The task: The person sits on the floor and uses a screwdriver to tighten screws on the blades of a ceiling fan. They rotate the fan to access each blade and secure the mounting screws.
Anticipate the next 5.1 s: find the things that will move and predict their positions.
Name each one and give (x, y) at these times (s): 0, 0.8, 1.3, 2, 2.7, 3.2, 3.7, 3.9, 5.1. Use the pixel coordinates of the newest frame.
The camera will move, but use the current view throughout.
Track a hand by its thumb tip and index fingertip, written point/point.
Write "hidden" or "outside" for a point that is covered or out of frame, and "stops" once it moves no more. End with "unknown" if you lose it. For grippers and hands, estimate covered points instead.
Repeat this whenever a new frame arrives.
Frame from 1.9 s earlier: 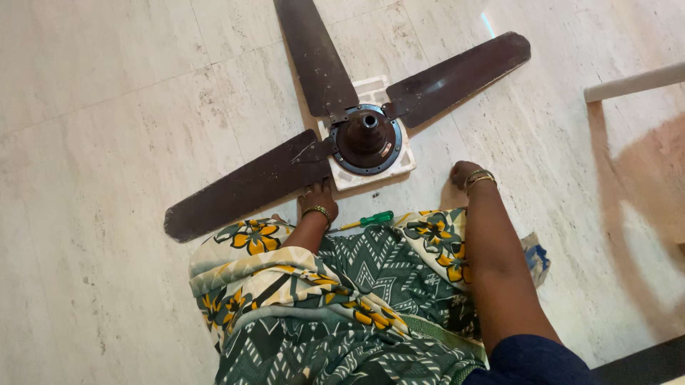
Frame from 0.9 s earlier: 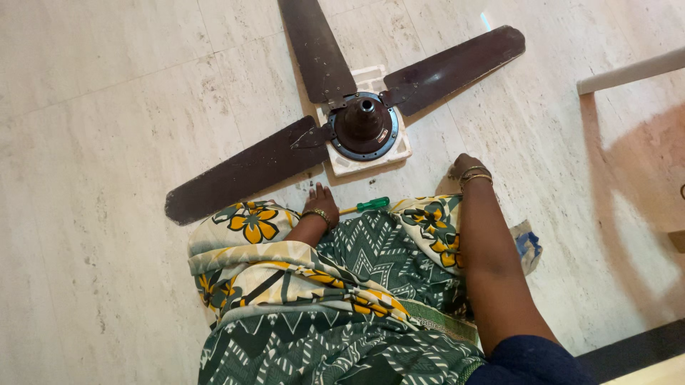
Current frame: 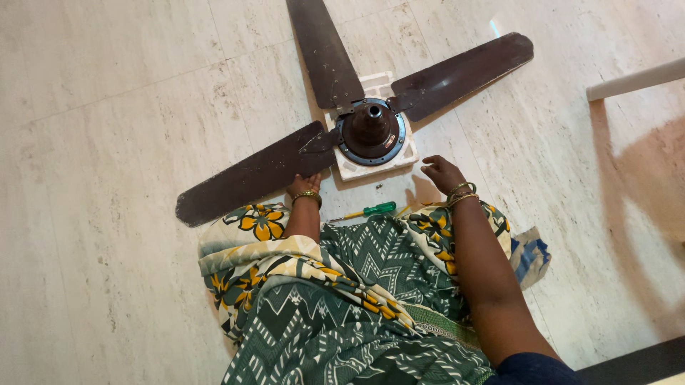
brown fan blade with white scratches: (257, 174) (231, 94) (261, 115) (261, 111) (267, 112) stops
left hand: (296, 171)/(299, 171) (232, 142)/(230, 138) (247, 151)/(245, 145) (251, 156)/(248, 153) (349, 154)/(328, 135) (347, 162)/(329, 136) (345, 165)/(327, 137) (346, 163)/(328, 136) (337, 166)/(333, 153)
right hand: (422, 168)/(426, 162) (426, 169)/(427, 163) (425, 169)/(426, 164) (415, 155)/(419, 148) (406, 149)/(412, 129) (405, 151)/(410, 135) (400, 154)/(407, 135) (405, 149)/(405, 138) (434, 119)/(443, 110)

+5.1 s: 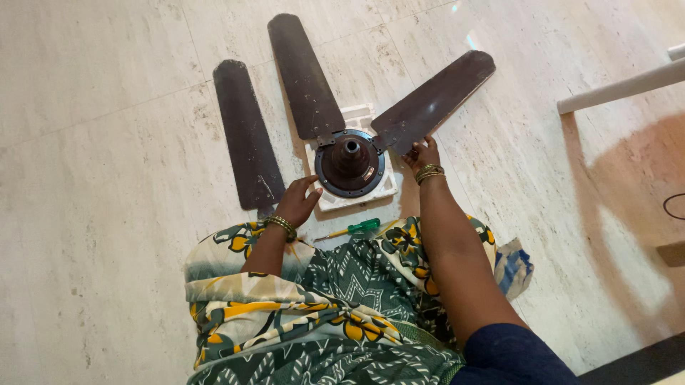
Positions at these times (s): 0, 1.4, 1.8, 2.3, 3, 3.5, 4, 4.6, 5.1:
green-handled screwdriver: (355, 229) (355, 229) (355, 229) (355, 229) (355, 229) (355, 229) (370, 228) (370, 235) (376, 230)
blue and grey cloth: (513, 269) (513, 269) (509, 260) (505, 249) (494, 219) (486, 198) (476, 207) stops
left hand: (320, 191)/(316, 177) (341, 203)/(328, 190) (352, 224)/(345, 196) (314, 235)/(312, 185) (354, 172)/(360, 169) (366, 242)/(367, 234) (366, 240)/(367, 233) (363, 241)/(365, 234) (369, 240)/(368, 231)
right hand: (415, 141)/(424, 132) (423, 152)/(428, 140) (494, 219)/(515, 207) (494, 252)/(505, 234) (455, 227)/(451, 213) (438, 213)/(442, 202) (420, 200)/(420, 197) (411, 183)/(418, 178) (427, 155)/(424, 156)

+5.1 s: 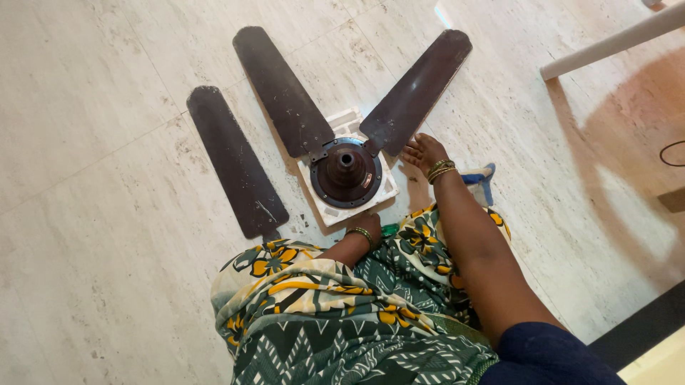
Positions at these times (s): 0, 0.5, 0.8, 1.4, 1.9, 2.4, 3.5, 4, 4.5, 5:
glossy brown fan blade: (415, 93) (418, 87) (416, 85) (423, 68) (414, 71) (417, 70) (416, 67) (414, 72) (417, 79) (415, 79)
green-handled screwdriver: (387, 230) (342, 148) (299, 119) (322, 133) (325, 138) (335, 116) (360, 117) (362, 120) (363, 131) (360, 129)
left hand: (376, 231)/(374, 222) (347, 170)/(338, 167) (313, 138)/(312, 145) (331, 153)/(320, 154) (335, 158)/(321, 152) (340, 140)/(332, 132) (359, 149)/(371, 130) stops
right hand: (418, 135)/(415, 135) (415, 133)/(414, 131) (409, 134)/(408, 131) (408, 130)/(411, 122) (405, 133)/(409, 128) (403, 133)/(408, 130) (402, 136)/(406, 133) (407, 134)/(405, 135) (411, 189)/(414, 182) (412, 172)/(412, 172)

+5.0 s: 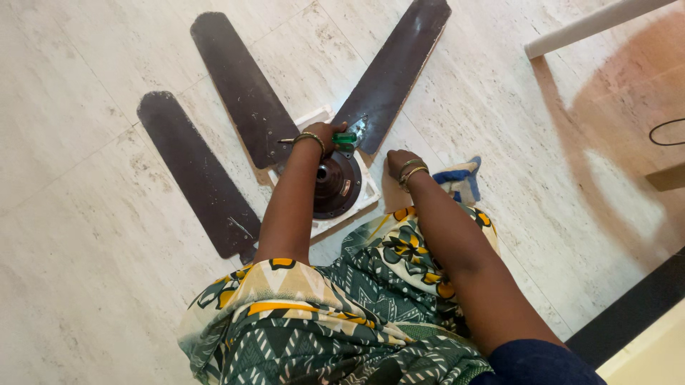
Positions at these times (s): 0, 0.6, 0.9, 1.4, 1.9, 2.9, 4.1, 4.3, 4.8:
green-handled screwdriver: (334, 139) (335, 138) (334, 136) (334, 136) (334, 136) (334, 136) (340, 135) (356, 128) (420, 130)
small dark screw: hidden (375, 146) (354, 153) hidden hidden hidden hidden hidden (351, 153)
right hand: (393, 164)/(393, 163) (383, 145)/(377, 145) (355, 155)/(358, 152) (350, 154)/(350, 147) (350, 154)/(347, 146) (351, 155)/(351, 149) (360, 140)/(356, 127) (379, 125)/(376, 117) (435, 123)/(443, 108)

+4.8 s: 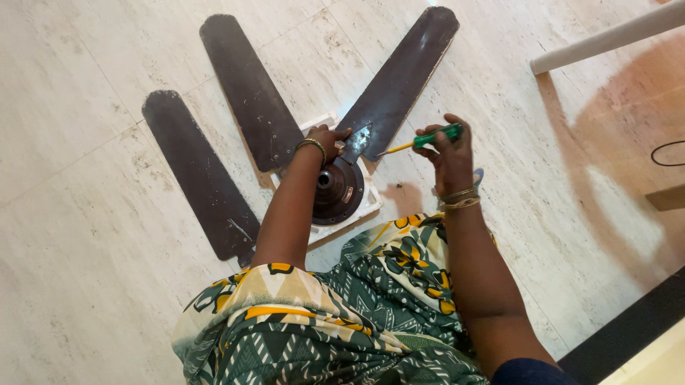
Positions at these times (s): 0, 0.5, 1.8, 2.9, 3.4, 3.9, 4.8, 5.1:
green-handled screwdriver: (424, 140) (379, 149) (373, 152) (367, 148) stops
right hand: (439, 134)/(446, 119) (379, 152)/(386, 132) (370, 158)/(374, 138) (364, 153)/(372, 129) (363, 154)/(367, 129) (359, 156)/(363, 134) (361, 163)/(357, 142) (364, 157)/(363, 140)

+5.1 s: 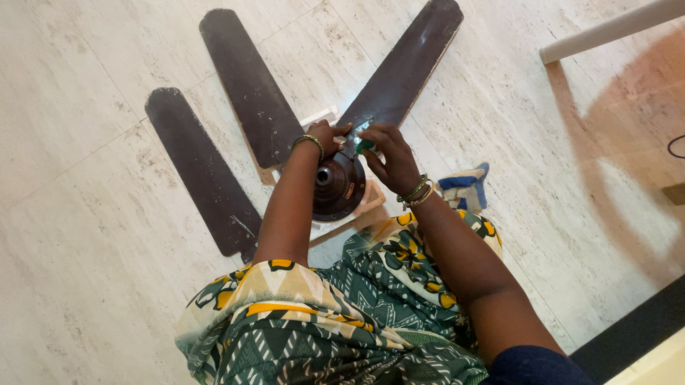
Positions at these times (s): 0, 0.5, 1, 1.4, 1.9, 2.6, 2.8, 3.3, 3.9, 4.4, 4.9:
green-handled screwdriver: (363, 145) (364, 146) (365, 143) (362, 153) (367, 149) (369, 155) (369, 156) (367, 158) (366, 159) (368, 155) (367, 153)
right hand: (365, 152)/(363, 135) (363, 152)/(365, 136) (364, 148)/(364, 130) (368, 159)/(357, 141) (383, 155)/(372, 141) (383, 164)/(367, 149) (383, 164)/(366, 149) (381, 166)/(365, 151) (378, 168)/(363, 155) (366, 163)/(365, 146) (363, 160)/(361, 141)

